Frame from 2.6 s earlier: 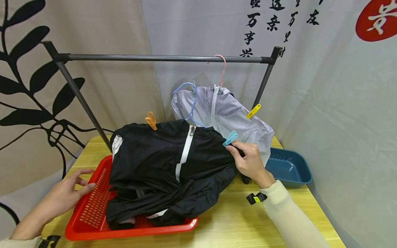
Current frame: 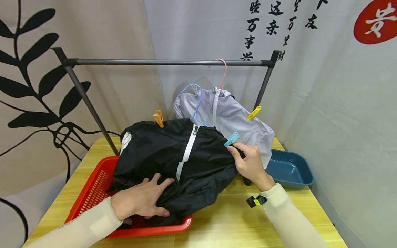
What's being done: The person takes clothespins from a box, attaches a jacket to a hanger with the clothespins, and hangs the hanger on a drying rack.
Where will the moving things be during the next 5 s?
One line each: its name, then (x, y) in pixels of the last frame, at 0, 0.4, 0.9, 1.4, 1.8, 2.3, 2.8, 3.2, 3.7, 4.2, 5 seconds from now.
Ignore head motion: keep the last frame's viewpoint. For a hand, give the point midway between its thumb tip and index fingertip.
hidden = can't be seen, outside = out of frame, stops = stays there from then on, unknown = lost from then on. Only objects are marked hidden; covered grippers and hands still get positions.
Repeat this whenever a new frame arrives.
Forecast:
black jacket on a blue hanger with clothespins: (171, 171) (172, 172) (174, 173) (174, 171) (175, 169) (184, 161) (194, 150) (202, 146) (210, 143) stops
left hand: (168, 197) (167, 201) (166, 200) (163, 194) (162, 187) (165, 168) (171, 150) (180, 136) (194, 134) (192, 142) (184, 152)
right hand: (224, 149) (223, 151) (221, 151) (221, 151) (224, 150) (231, 149) (239, 145) (243, 142) (248, 137) stops

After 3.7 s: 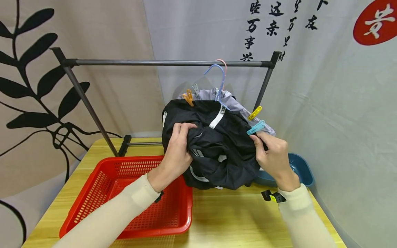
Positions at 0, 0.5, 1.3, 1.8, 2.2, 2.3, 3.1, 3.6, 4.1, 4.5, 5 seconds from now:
left hand: (194, 135) (193, 142) (184, 153) (186, 155) (189, 147) (193, 143) (184, 153) (181, 148) (176, 149) (172, 150) (162, 150)

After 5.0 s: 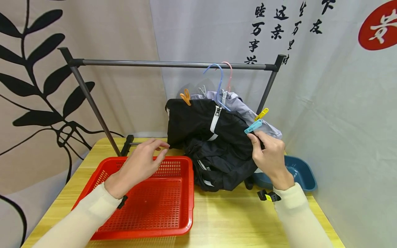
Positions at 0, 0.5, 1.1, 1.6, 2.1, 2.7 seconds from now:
black jacket on a blue hanger with clothespins: (213, 143) (210, 141) (208, 141) (208, 140) (205, 137) hidden
left hand: (164, 151) (147, 142) (94, 109) (86, 99) (87, 101) unknown
right hand: (246, 136) (243, 132) (240, 132) (240, 131) (237, 125) unknown

